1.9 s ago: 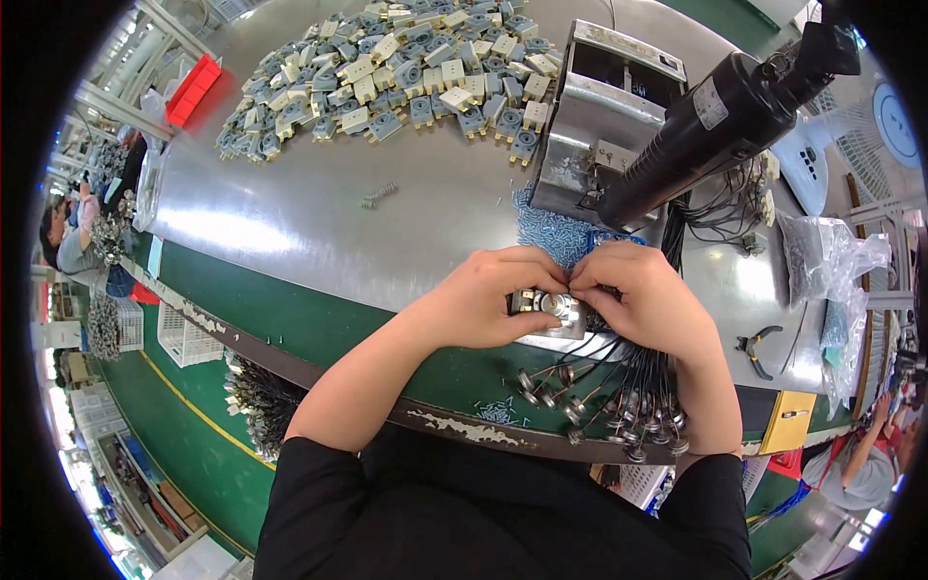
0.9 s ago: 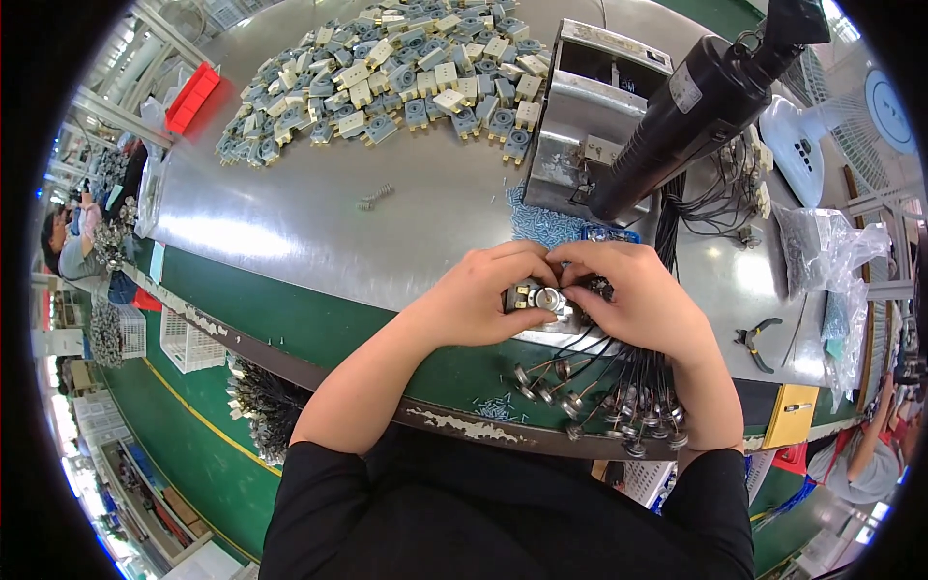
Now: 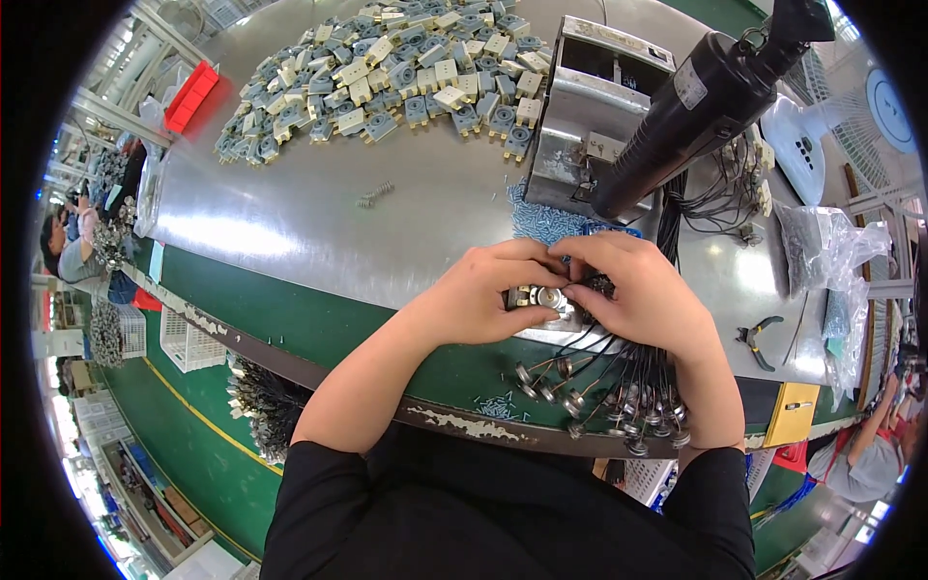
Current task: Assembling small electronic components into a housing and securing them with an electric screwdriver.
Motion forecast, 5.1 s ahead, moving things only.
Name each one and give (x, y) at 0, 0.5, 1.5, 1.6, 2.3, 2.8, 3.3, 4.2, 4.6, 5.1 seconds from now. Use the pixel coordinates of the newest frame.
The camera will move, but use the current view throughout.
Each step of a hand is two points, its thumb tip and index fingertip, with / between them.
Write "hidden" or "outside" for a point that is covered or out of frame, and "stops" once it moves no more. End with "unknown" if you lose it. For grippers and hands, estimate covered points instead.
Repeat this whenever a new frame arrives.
black electric screwdriver: (686, 122) (686, 122) (693, 125) (699, 116) (704, 95) (722, 102) (717, 103) (662, 249) (652, 282) (660, 276)
right hand: (576, 291)/(558, 254) (583, 289)/(561, 252) (796, 178)/(637, 54) (808, 164)/(642, 46) (828, 116)/(670, 6) (838, 146)/(684, 10) (833, 156)/(685, 22) (810, 399)/(628, 152) (738, 412)/(622, 194) (782, 384)/(640, 131)

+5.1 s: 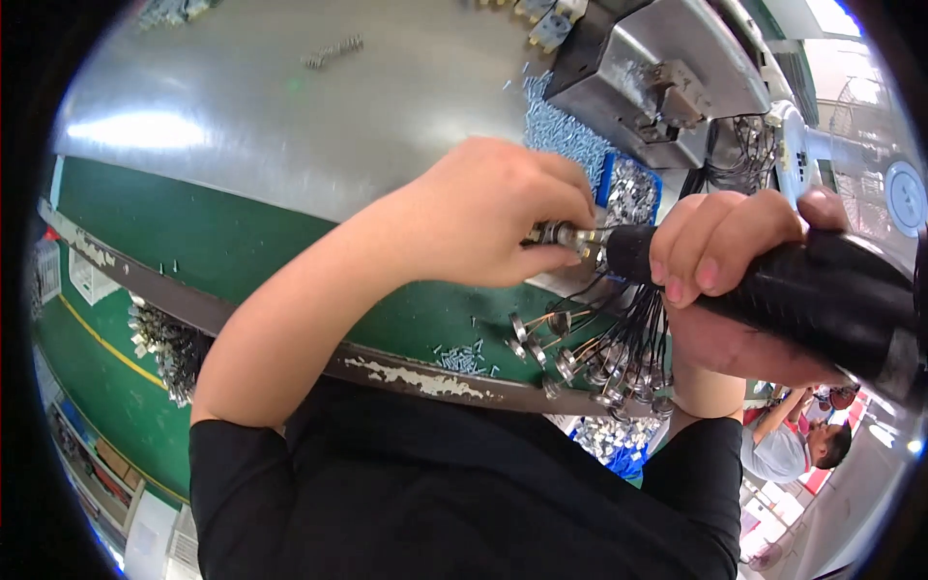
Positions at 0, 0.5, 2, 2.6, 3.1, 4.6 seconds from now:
black electric screwdriver: (783, 290) (837, 136) (829, 198) (822, 221) (797, 236) (760, 271)
left hand: (559, 256)/(576, 228) (548, 264)/(571, 233) (579, 244)/(581, 224) (581, 235)/(583, 217) (566, 266)/(555, 226) (568, 262)/(578, 228)

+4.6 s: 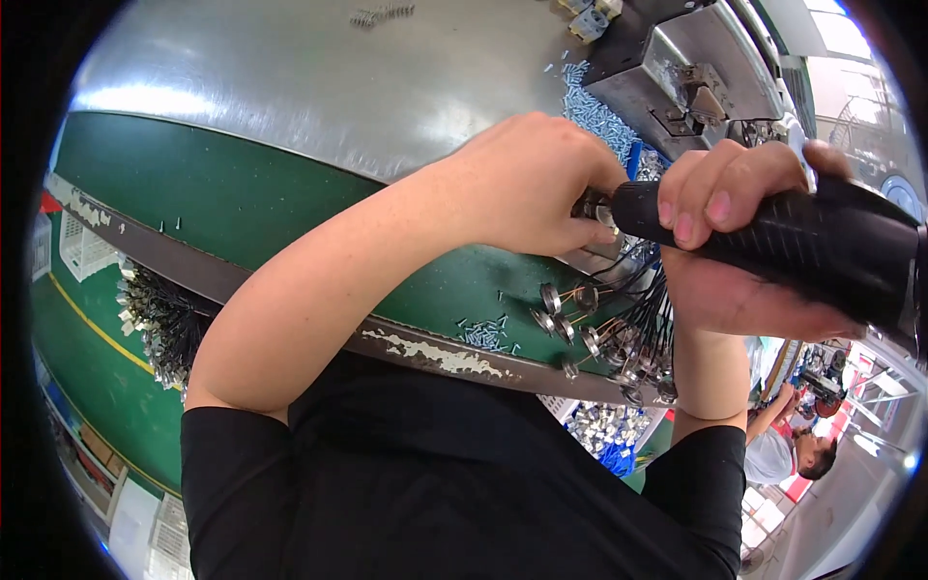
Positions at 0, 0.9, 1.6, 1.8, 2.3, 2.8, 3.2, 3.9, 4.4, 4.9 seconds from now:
black electric screwdriver: (783, 244) (808, 122) stops
thermostat housing with metal cap and wire: (597, 209) (594, 242) (608, 206) (610, 203) (599, 198) hidden hidden hidden hidden hidden
left hand: (597, 239)/(607, 207) (594, 262)/(612, 238) (609, 231)/(628, 178) (612, 224)/(628, 171) (591, 227)/(599, 143) (574, 345)/(605, 306) (579, 346)/(603, 319) (583, 334)/(600, 312) (593, 344)/(623, 312) (616, 372)/(643, 283)
right hand: (861, 384)/(833, 108) (857, 259)/(838, 167) (626, 243)/(635, 192) (624, 233)/(634, 185) (617, 230)/(642, 191) (802, 125)/(789, 131) (727, 178)/(725, 186) (697, 191)/(703, 204) (701, 203)/(699, 225) (710, 248)/(720, 242)

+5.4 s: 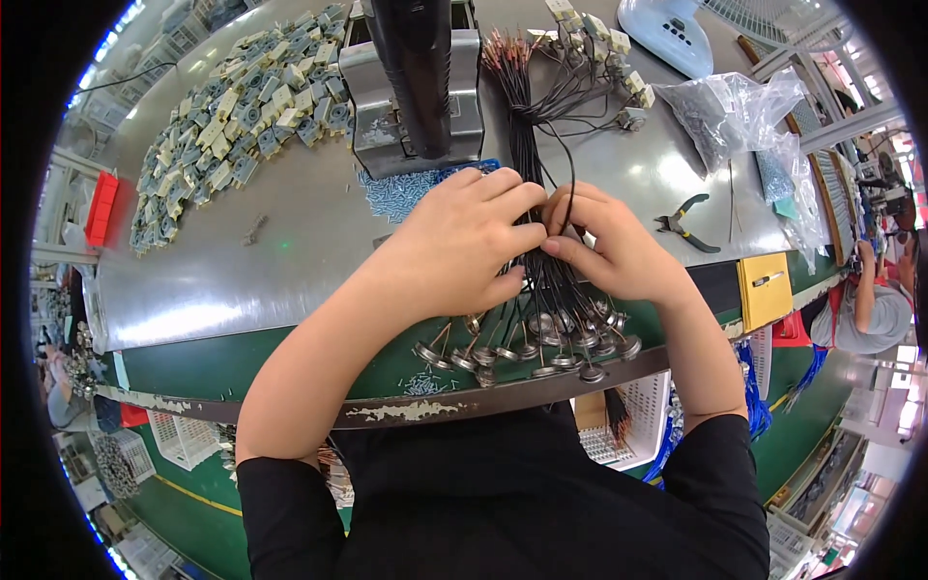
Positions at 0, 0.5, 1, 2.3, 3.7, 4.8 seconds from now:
round metal capsule with black wire: hidden hidden hidden (502, 240) (391, 243) (423, 259)
bundle of black wires with metal capsules: (542, 246) (537, 246) (524, 241) (499, 276) stops
left hand: (511, 268)/(521, 239) (501, 283)/(518, 251) (479, 286)/(495, 252) (524, 270)/(518, 172) (376, 245)/(409, 220) (430, 280)/(418, 253)
right hand: (548, 246)/(559, 239) (550, 253)/(556, 241) (536, 290)/(533, 260) (527, 196)/(549, 219) (420, 232)/(411, 214) (411, 226)/(430, 224)

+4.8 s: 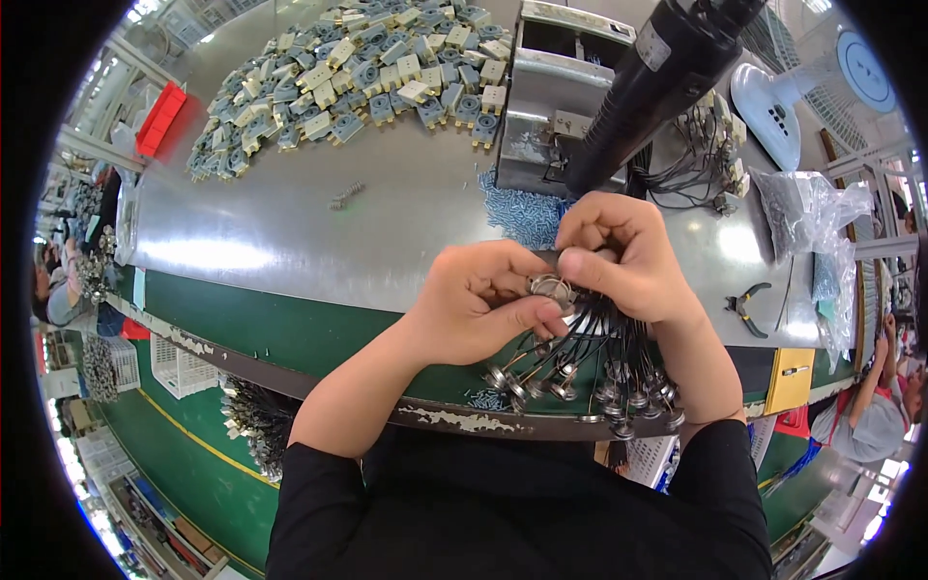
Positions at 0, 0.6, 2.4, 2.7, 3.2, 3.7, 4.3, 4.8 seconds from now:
round metal capsule with black wire: (550, 291) (525, 243) (579, 257) (577, 258) (560, 243) (584, 223) (616, 210) (641, 204)
grey and cream switch housing: hidden hidden (341, 131) (353, 146) (441, 221) (476, 274) (411, 272) (520, 284)
left hand: (547, 312)/(541, 283) (513, 235)/(525, 231) (353, 141)/(338, 124) (358, 157)/(345, 135) (430, 244)/(434, 196) (479, 268)/(496, 252) (408, 294)/(423, 257) (522, 303)/(538, 272)
right hand: (555, 261)/(566, 261) (565, 266)/(533, 217) (586, 253)/(583, 241) (588, 254)/(590, 248) (593, 241)/(590, 228) (601, 239)/(602, 227) (609, 231)/(592, 217) (605, 222)/(604, 213)

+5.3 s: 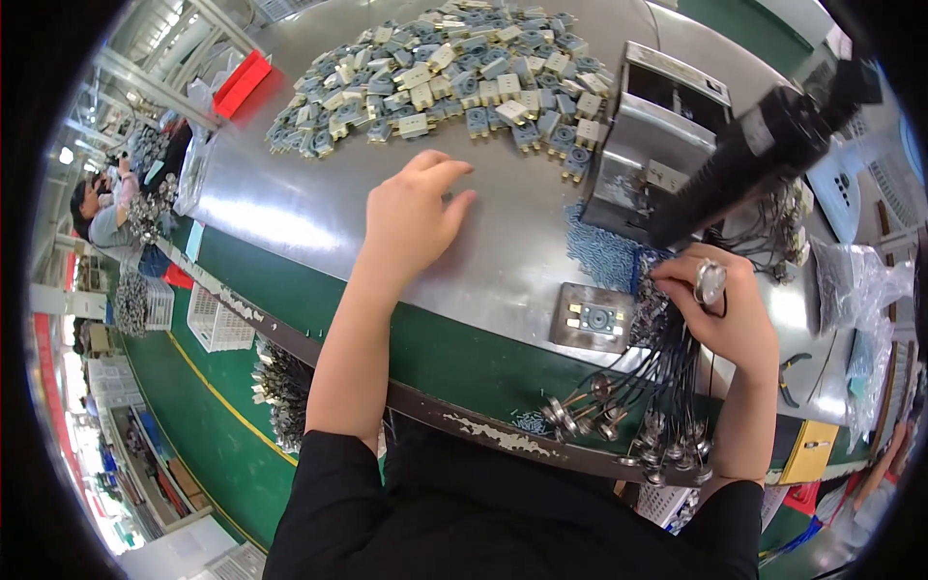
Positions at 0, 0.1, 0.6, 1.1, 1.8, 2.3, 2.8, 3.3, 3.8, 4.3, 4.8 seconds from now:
round metal capsule with black wire: (709, 281) (701, 290) (675, 294) (593, 303) (594, 305) (588, 307) (589, 309) (594, 309) (595, 310) (598, 317) (591, 307)
tangled small metal springs: (438, 193) (437, 192) (437, 184) (569, 235) (533, 240) (568, 264) (573, 275) (580, 274) (575, 271) (526, 229) (576, 265)
left hand: (470, 200)/(467, 176) (447, 196)/(437, 171) (440, 191)/(440, 188) (556, 227)/(564, 243) (559, 250)/(561, 243) (568, 270)/(563, 280) (575, 295)/(571, 273) (578, 297)/(570, 280) (579, 285)/(578, 283) (551, 238)/(547, 226) (582, 277)/(580, 273)
right hand: (671, 287)/(665, 277) (672, 289)/(666, 278) (672, 316)/(664, 301) (618, 288)/(614, 262) (601, 270)/(596, 252) (587, 283)/(583, 253) (594, 286)/(596, 283) (600, 273)/(601, 275) (602, 288)/(587, 267) (609, 284)/(608, 267) (597, 274)/(595, 261)

